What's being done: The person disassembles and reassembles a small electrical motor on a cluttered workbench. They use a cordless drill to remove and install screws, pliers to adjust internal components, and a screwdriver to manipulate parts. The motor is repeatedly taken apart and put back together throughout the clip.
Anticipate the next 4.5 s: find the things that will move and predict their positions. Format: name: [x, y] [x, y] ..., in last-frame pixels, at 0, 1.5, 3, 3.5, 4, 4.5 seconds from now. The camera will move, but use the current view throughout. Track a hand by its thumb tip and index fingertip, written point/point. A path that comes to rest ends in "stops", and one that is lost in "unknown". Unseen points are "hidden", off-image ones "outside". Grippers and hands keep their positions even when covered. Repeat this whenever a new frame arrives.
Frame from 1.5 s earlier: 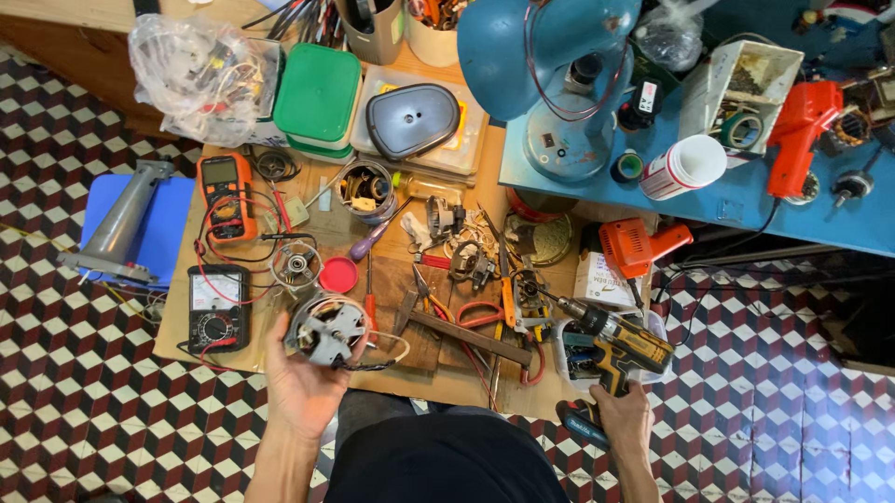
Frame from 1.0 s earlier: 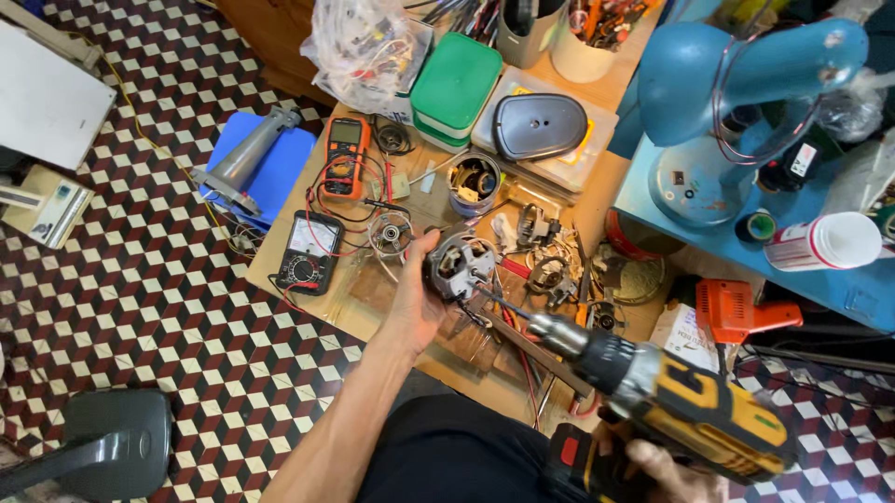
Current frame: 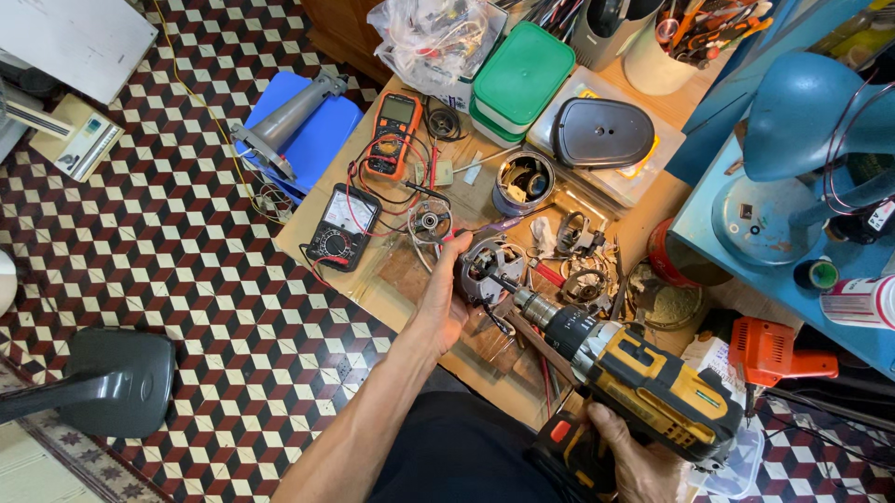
small grey electric motor with wires: [492, 271] [490, 260] [423, 238] [346, 213] [389, 271] [390, 288]
yellow and black cordless drill: [640, 383] [627, 396] [747, 486] [712, 478] [712, 464] [722, 452]
left hand: [463, 236]/[487, 245] [468, 229]/[477, 253] [397, 208]/[427, 207] [318, 184]/[369, 180] [361, 242]/[401, 234] [355, 262]/[392, 254]
right hand: [597, 407]/[622, 380] [577, 403]/[578, 394] [702, 488]/[706, 474] [695, 476]/[688, 463] [685, 477]/[697, 492] [567, 387]/[573, 358]

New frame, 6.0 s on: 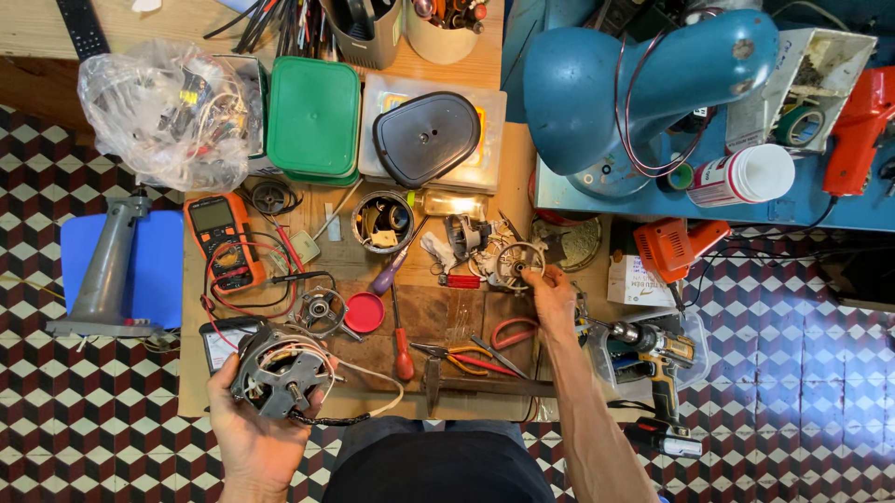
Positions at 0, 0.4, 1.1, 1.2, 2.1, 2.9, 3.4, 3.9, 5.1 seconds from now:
small grey electric motor with wires: [284, 374] [279, 376] [309, 354] [313, 350] [374, 334] [405, 318] [420, 346] [427, 364] [435, 349]
round metal motor end cover: [520, 264] [576, 245] hidden hidden hidden hidden hidden hidden hidden
crumpled white tissue: [492, 257] [492, 257] [564, 251] [579, 248] [558, 260] stops
left hand: [229, 357]/[282, 335] [226, 361]/[279, 342] [264, 327]/[312, 319] [268, 322]/[316, 316] [334, 304]/[396, 308] [364, 298]/[409, 298] [377, 320]/[424, 319] [392, 337]/[446, 349] [387, 326]/[434, 320]
right hand: [526, 270]/[538, 263] [591, 247]/[626, 242] [570, 274]/[573, 269] [586, 268]/[589, 264] [522, 296]/[519, 298] [468, 316]/[463, 307] [462, 321]/[463, 310] [442, 305]/[443, 302] [473, 355]/[477, 345]

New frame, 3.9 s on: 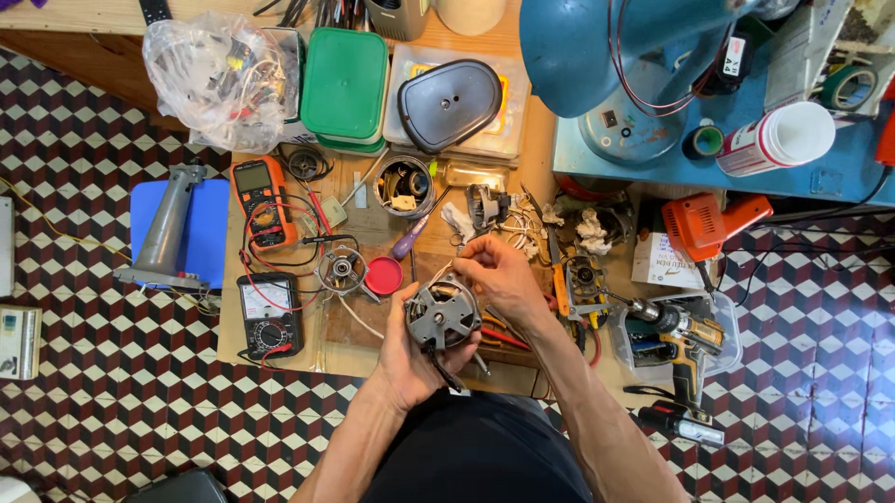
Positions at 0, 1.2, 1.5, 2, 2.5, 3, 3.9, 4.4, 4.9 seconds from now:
small grey electric motor with wires: [442, 316] [448, 299] [452, 293] [442, 270] [428, 253] [389, 248] [374, 245] [362, 256] [365, 264]
yellow and black cordless drill: [685, 338] [685, 338] [685, 338] [661, 326] [718, 380] [641, 362] [563, 314] [513, 374] [498, 394]
left hand: [409, 286]/[460, 302] [405, 274]/[451, 274] [422, 269]/[462, 271] [403, 243]/[463, 253] [383, 229]/[440, 231] [339, 227]/[399, 221] [322, 233]/[378, 223] [317, 235]/[364, 225] [320, 244]/[369, 231]
right hand: [461, 263]/[462, 261] [484, 306]/[489, 297] [497, 319]/[497, 283] [642, 353]/[679, 347] [682, 410]/[703, 394] [606, 393]/[600, 341] [541, 341]/[548, 325] [517, 388]/[521, 355] [485, 384]/[495, 341]

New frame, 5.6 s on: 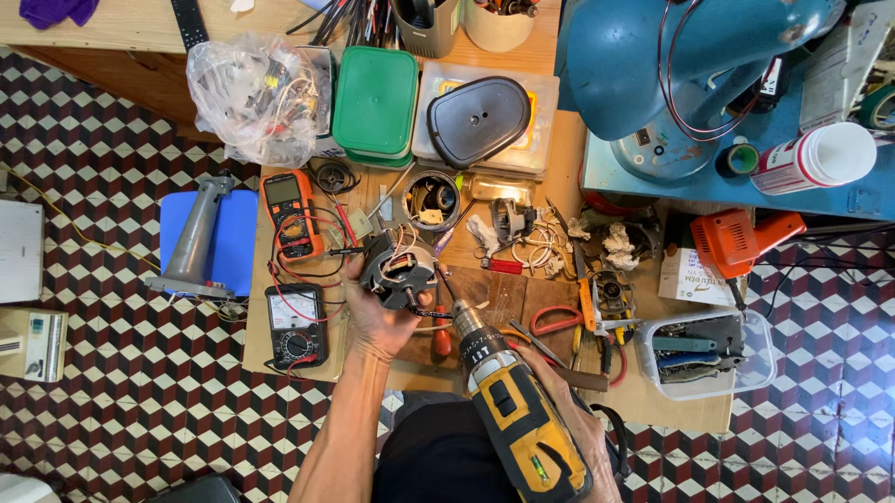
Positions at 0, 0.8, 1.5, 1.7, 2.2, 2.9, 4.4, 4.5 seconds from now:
small grey electric motor with wires: [397, 274] [408, 270] [418, 263] [426, 280] [459, 308] [474, 305] [437, 304] [435, 300]
yellow and black cordless drill: [517, 416] [505, 427] [541, 420] [661, 395] [682, 341] [699, 359] stops
left hand: [356, 253]/[410, 244] [367, 248]/[421, 239] [386, 235]/[423, 236] [397, 249]/[436, 253] [427, 278]/[463, 269] [445, 288]/[471, 278] [418, 265]/[451, 279] [414, 265]/[449, 279]
right hand: [504, 402]/[524, 344] [503, 427]/[523, 354] [517, 431]/[542, 365] [616, 408]/[625, 392] [663, 346]/[658, 340] [528, 343]/[525, 335] [501, 357]/[509, 339] [515, 352]/[519, 342]

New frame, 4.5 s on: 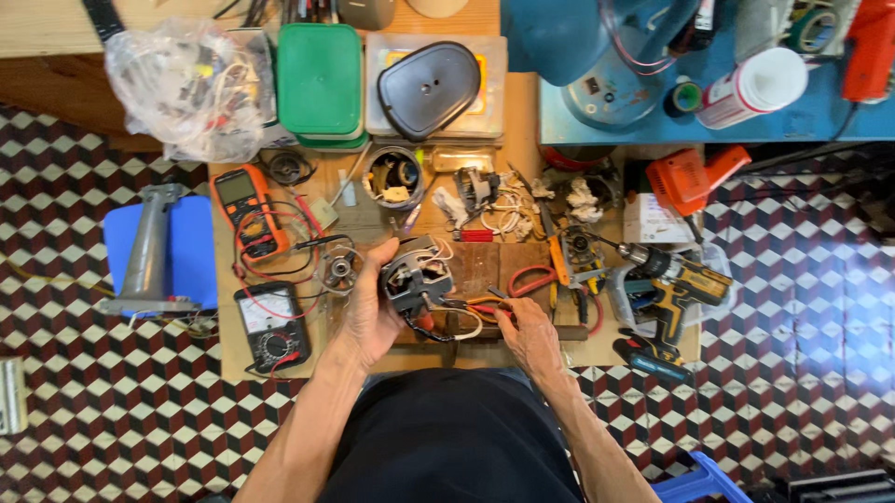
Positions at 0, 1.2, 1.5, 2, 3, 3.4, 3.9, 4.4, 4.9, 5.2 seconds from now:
small grey electric motor with wires: [417, 275] [396, 255] [422, 260] [392, 302] [435, 296] [443, 290] [429, 309] [416, 318] [419, 330] [425, 341]
hammer with brown handle: [515, 333] [507, 341] [536, 303] [557, 247] stops
orange-handled long-nose pliers: [480, 306] [480, 306] [480, 306] [476, 310] [509, 226] [574, 257] [542, 239] [625, 306] [501, 287] [491, 279]
left hand: [389, 243]/[427, 252] [386, 248]/[389, 218] [425, 268]/[416, 229] [391, 287]/[389, 264] [446, 311]/[423, 259] [456, 315]/[439, 261] [421, 277]/[447, 273] [384, 271]/[460, 286] [387, 278]/[459, 296] [399, 283]/[470, 311]
right hand: [502, 316]/[504, 305] [512, 355]/[516, 329] [536, 339]/[545, 336] [492, 308]/[498, 285] [504, 251]/[516, 223] [525, 244]/[538, 228] [540, 259]/[550, 250] [557, 264]/[562, 257] [489, 280]/[501, 260] [512, 267]/[492, 265]

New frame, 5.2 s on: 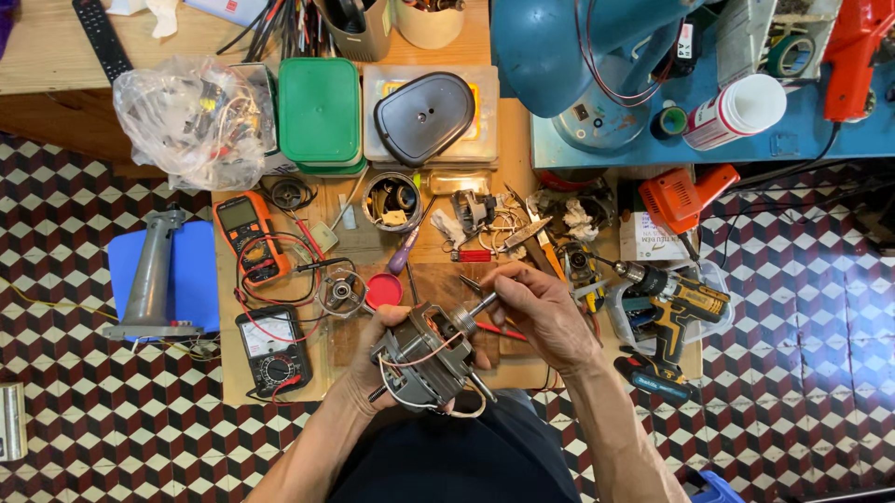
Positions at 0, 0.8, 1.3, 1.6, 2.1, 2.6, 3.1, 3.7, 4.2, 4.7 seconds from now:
small grey electric motor with wires: [425, 358] [444, 351] [440, 357] [442, 356] [446, 352] [430, 348] [283, 277] [179, 323] [242, 330] [336, 261]
purple-handled screwdriver: [401, 254] [401, 254] [401, 254] [401, 254] [401, 254] [401, 254] [401, 254] [401, 254] [389, 246] [432, 299]
left hand: [400, 300]/[469, 328] [442, 331]/[465, 324] [412, 306]/[441, 321] [421, 308]/[449, 322] [423, 311]/[450, 319] [403, 307]/[445, 315] [215, 267]/[298, 235] [91, 342]/[157, 280] [174, 329]/[224, 298] [292, 247]/[333, 236]
right hand: [509, 284]/[491, 282] [510, 276]/[499, 291] [510, 281]/[494, 289] [513, 278]/[495, 286] [504, 272]/[486, 280] [499, 276]/[478, 272] [581, 372]/[590, 363] [543, 349]/[555, 334] [391, 241]/[397, 249] [434, 283]/[430, 282]

